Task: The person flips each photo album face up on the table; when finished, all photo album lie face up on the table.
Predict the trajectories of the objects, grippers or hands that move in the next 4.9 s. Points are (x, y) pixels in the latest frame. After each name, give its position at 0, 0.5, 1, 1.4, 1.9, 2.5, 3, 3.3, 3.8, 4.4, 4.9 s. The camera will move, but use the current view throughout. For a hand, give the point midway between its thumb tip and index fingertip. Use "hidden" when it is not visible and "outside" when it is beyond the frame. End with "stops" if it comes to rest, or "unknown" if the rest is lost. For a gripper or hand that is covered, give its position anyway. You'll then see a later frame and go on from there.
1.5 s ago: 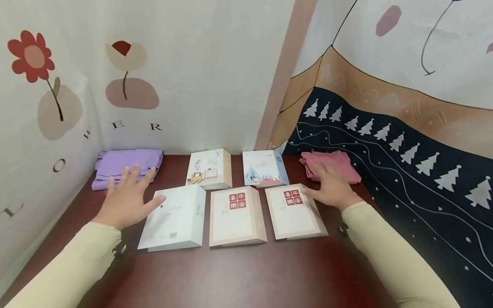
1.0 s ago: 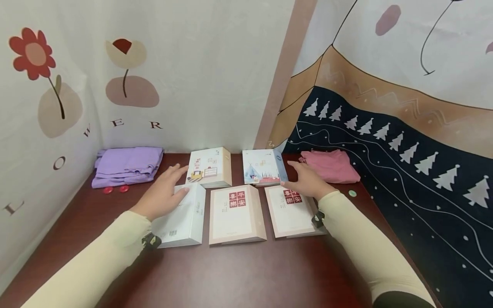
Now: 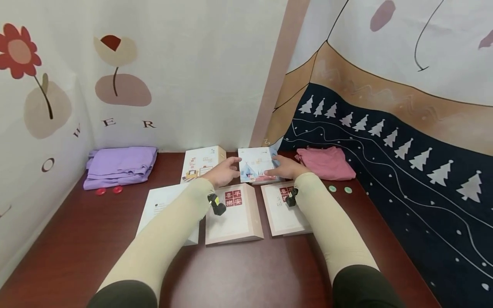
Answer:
photo album with blue and pink illustration: (257, 165) (257, 164) (257, 163) (259, 164) (258, 163) (258, 163) (258, 162) (258, 160) (254, 151) (257, 148) (259, 155)
left hand: (234, 166) (234, 166) (234, 166) (234, 165) (234, 165) (238, 165) (239, 164) (238, 161) (239, 148) (243, 150) (245, 159)
right hand: (263, 165) (263, 165) (263, 164) (265, 163) (265, 164) (266, 164) (266, 164) (256, 162) (244, 161) (248, 153) (262, 153)

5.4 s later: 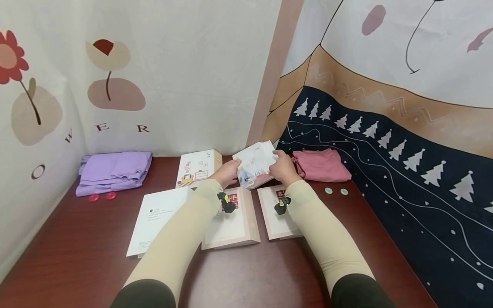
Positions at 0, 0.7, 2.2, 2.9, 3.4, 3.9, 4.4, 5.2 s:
photo album with yellow and red cartoon: (199, 169) (199, 169) (199, 170) (200, 169) (200, 168) (197, 167) (195, 161) (207, 162)
left hand: (233, 161) (235, 162) (173, 163) (175, 172) (176, 172) (175, 168) (175, 153) (189, 165)
right hand: (267, 160) (267, 170) (214, 164) (205, 168) (207, 170) (204, 172) (196, 165) (210, 157)

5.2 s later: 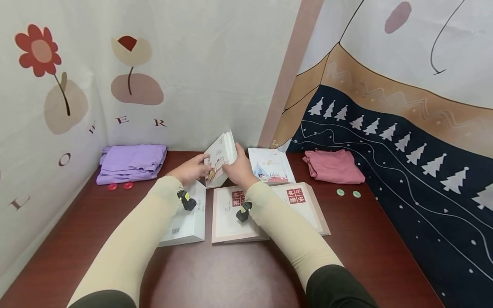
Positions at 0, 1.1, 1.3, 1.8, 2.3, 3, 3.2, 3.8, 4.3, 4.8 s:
white photo album with gray lettering: (179, 214) (179, 214) (179, 214) (179, 214) (179, 214) (175, 214) (175, 214) (172, 212) (169, 207) (175, 208)
left hand: (202, 160) (195, 164) (192, 164) (189, 167) (168, 174) (144, 205) (143, 214) (143, 213) (143, 198) (157, 192)
right hand: (223, 154) (222, 169) (221, 169) (220, 163) (204, 178) (185, 207) (184, 209) (185, 216) (180, 212) (172, 202)

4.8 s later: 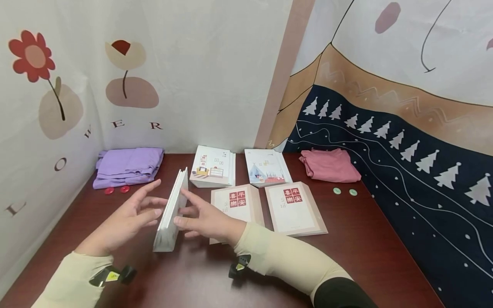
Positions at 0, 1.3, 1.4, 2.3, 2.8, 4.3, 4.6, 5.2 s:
left hand: (153, 195) (148, 214) (149, 214) (198, 210) (211, 215) (214, 208) (212, 197) (225, 203)
right hand: (169, 204) (183, 208) (184, 207) (230, 196) (241, 209) (239, 209) (237, 211) (248, 202)

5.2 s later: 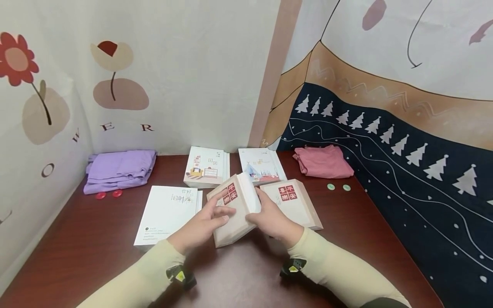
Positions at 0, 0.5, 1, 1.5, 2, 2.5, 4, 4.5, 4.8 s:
beige photo album with red characters: (290, 205) (290, 205) (290, 205) (290, 205) (290, 206) (289, 206) (288, 206) (284, 203) (284, 198)
left hand: (220, 204) (204, 206) (205, 208) (212, 196) (253, 207) (264, 206) (268, 208) (268, 199) (267, 183)
right hand: (243, 201) (245, 206) (240, 208) (257, 199) (290, 192) (293, 199) (291, 201) (284, 204) (279, 194)

